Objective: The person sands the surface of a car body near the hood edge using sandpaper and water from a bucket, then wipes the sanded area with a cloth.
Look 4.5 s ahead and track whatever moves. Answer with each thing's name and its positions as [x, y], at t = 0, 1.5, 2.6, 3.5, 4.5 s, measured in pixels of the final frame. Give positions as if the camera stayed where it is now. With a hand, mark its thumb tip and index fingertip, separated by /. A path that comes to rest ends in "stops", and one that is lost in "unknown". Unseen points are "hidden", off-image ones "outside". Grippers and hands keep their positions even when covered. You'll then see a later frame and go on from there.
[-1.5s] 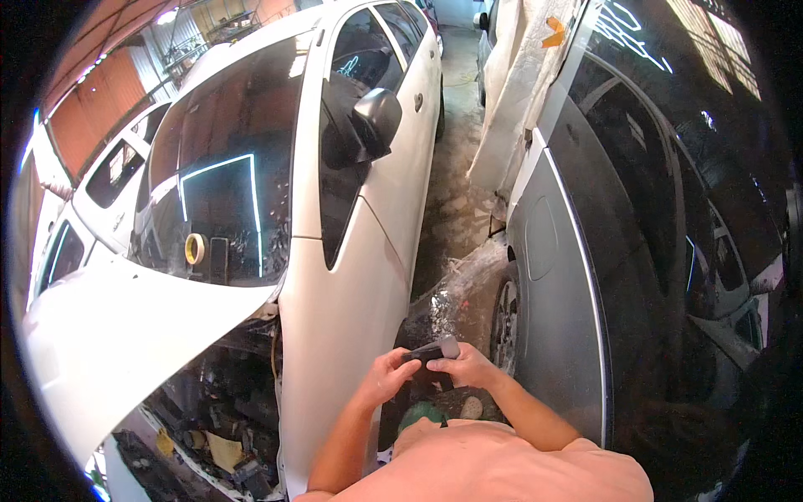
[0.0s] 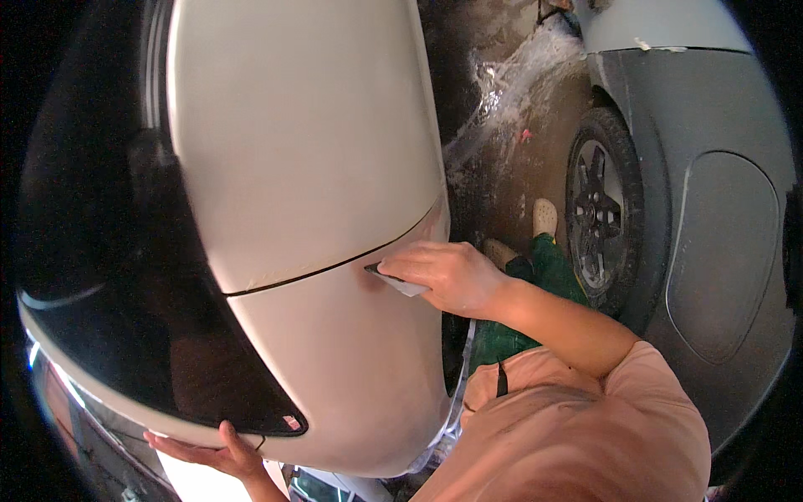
grey sandpaper sheet: [404, 284] [386, 276] [438, 240] [447, 218] [448, 206]
right hand: [419, 280]/[386, 265] [406, 272]/[380, 254] [450, 235]/[426, 223] [457, 214]/[437, 203] [458, 203]/[440, 194]

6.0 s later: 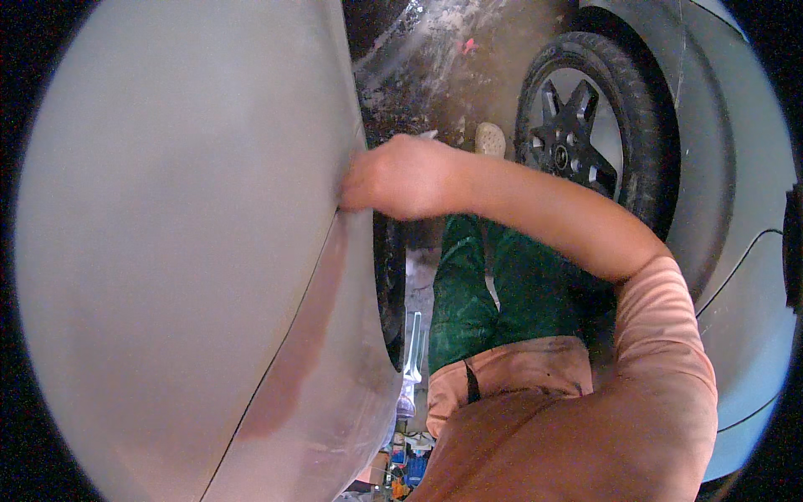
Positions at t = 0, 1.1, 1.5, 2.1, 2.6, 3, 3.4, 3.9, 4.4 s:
grey sandpaper sheet: [391, 163] [351, 332] [365, 279] [372, 217] [374, 157] [368, 204] [333, 316] [284, 369] [298, 389]
right hand: [376, 201]/[355, 200] [362, 315]/[326, 304] [376, 267]/[340, 256] [391, 205]/[354, 193] [386, 161]/[363, 147] [386, 200]/[356, 190] [356, 307]/[312, 295] [296, 381]/[268, 360] [310, 393]/[271, 383]

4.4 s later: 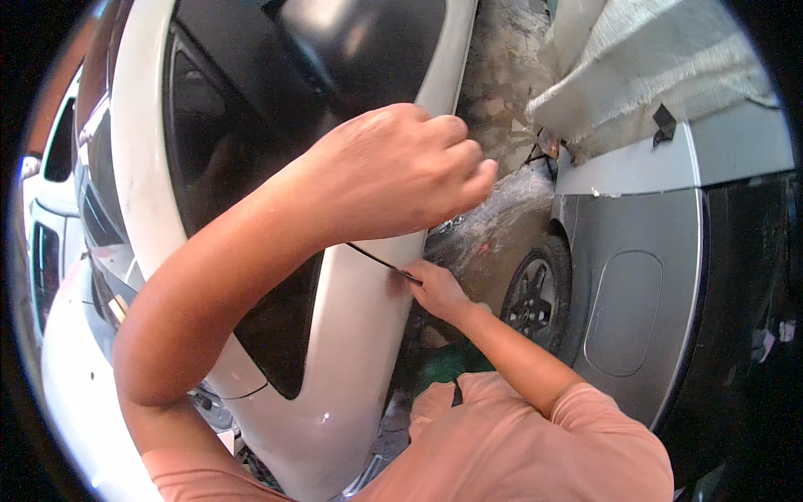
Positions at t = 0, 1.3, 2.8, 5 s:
grey sandpaper sheet: [409, 276] [415, 281] [414, 294] [418, 290]
left hand: [444, 190]/[464, 169] [428, 149]/[431, 147] [373, 275]/[384, 248] [379, 280]/[373, 245]
right hand: [410, 282]/[401, 268] [406, 280]/[400, 269] [422, 298]/[412, 282] [426, 296]/[419, 283]

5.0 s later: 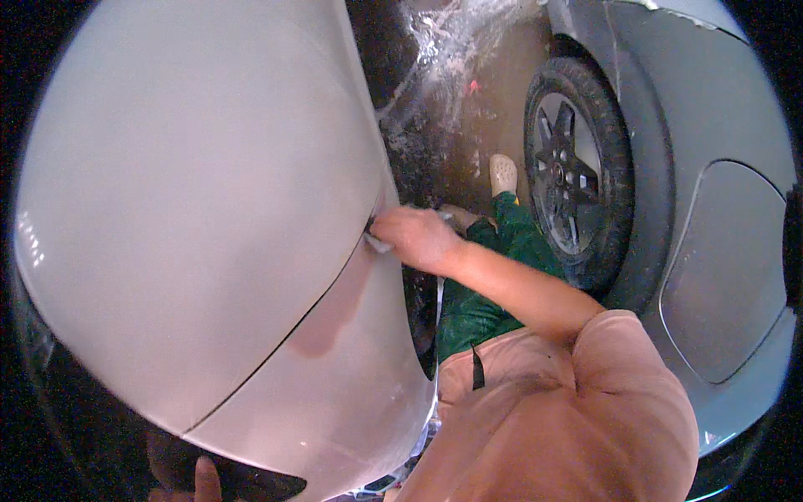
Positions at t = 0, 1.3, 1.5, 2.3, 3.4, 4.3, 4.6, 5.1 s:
grey sandpaper sheet: [383, 241] [208, 446] [222, 365] [203, 361] [196, 366] outside outside outside
black sandpaper piece: hidden outside [194, 463] [180, 457] [179, 465] outside outside [368, 496]
left hand: outside/[201, 459] outside outside/[151, 501] outside/[142, 487] [183, 499]/outside outside/[169, 486] outside [385, 500]/[373, 495]
right hand: [399, 243]/[378, 231] [379, 220]/[374, 198] [398, 195]/[393, 176] [384, 250]/[367, 238] [305, 359]/[286, 353] [469, 303]/[469, 270] outside/[560, 478] [386, 500]/[370, 497]

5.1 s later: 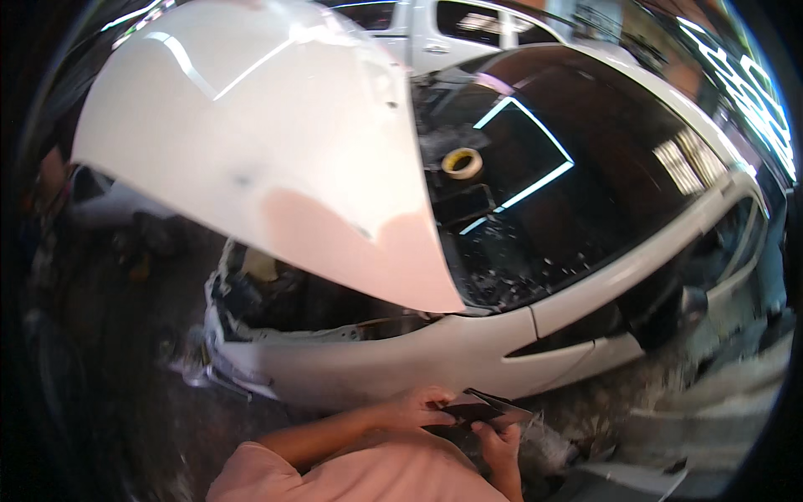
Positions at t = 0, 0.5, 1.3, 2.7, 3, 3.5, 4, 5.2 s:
grey sandpaper sheet: [497, 412] [517, 255] [472, 269] stops
black sandpaper piece: [469, 409] [395, 389] [297, 360] [169, 336] [193, 352] [187, 364] [153, 337] [174, 436]
left hand: [455, 422]/[465, 413] [387, 408]/[388, 392] [301, 386]/[301, 378] [159, 423]/[164, 424] [162, 366]/[168, 368] [191, 366]/[198, 369] [153, 339]/[156, 338] [180, 428]/[190, 425]
right hand: [474, 425]/[478, 412] [520, 266]/[520, 252] [405, 406]/[384, 387] [171, 341]/[177, 337] [189, 356]/[195, 353] [184, 358]/[188, 357] [151, 333]/[157, 331] [163, 442]/[162, 436]

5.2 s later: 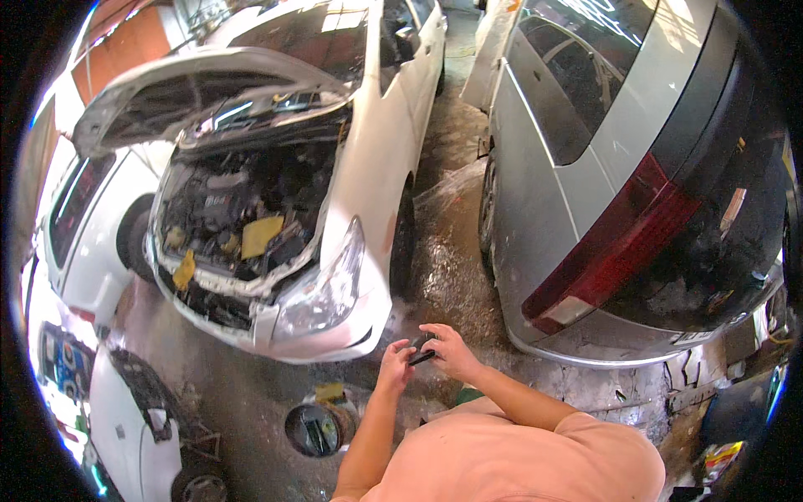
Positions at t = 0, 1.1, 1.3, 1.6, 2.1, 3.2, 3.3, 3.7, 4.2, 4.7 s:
black sandpaper piece: [423, 349] [487, 187] [470, 156] [453, 131] [445, 148] [411, 114] [407, 108] [410, 117] [412, 120] [420, 135]
left hand: [411, 348]/[406, 341] [473, 189]/[472, 196] [459, 163]/[458, 170] [441, 173]/[439, 175] [389, 90]/[392, 80] [386, 66]/[383, 57] [387, 65]/[383, 56] unknown
right hand: [433, 358]/[423, 343] [486, 179]/[490, 178] [473, 150]/[474, 148] [453, 125]/[448, 126] [444, 146]/[443, 148] [406, 112]/[405, 108] [403, 107]/[404, 103] [406, 118]/[407, 111] [409, 121]/[410, 116] [414, 135]/[415, 131]

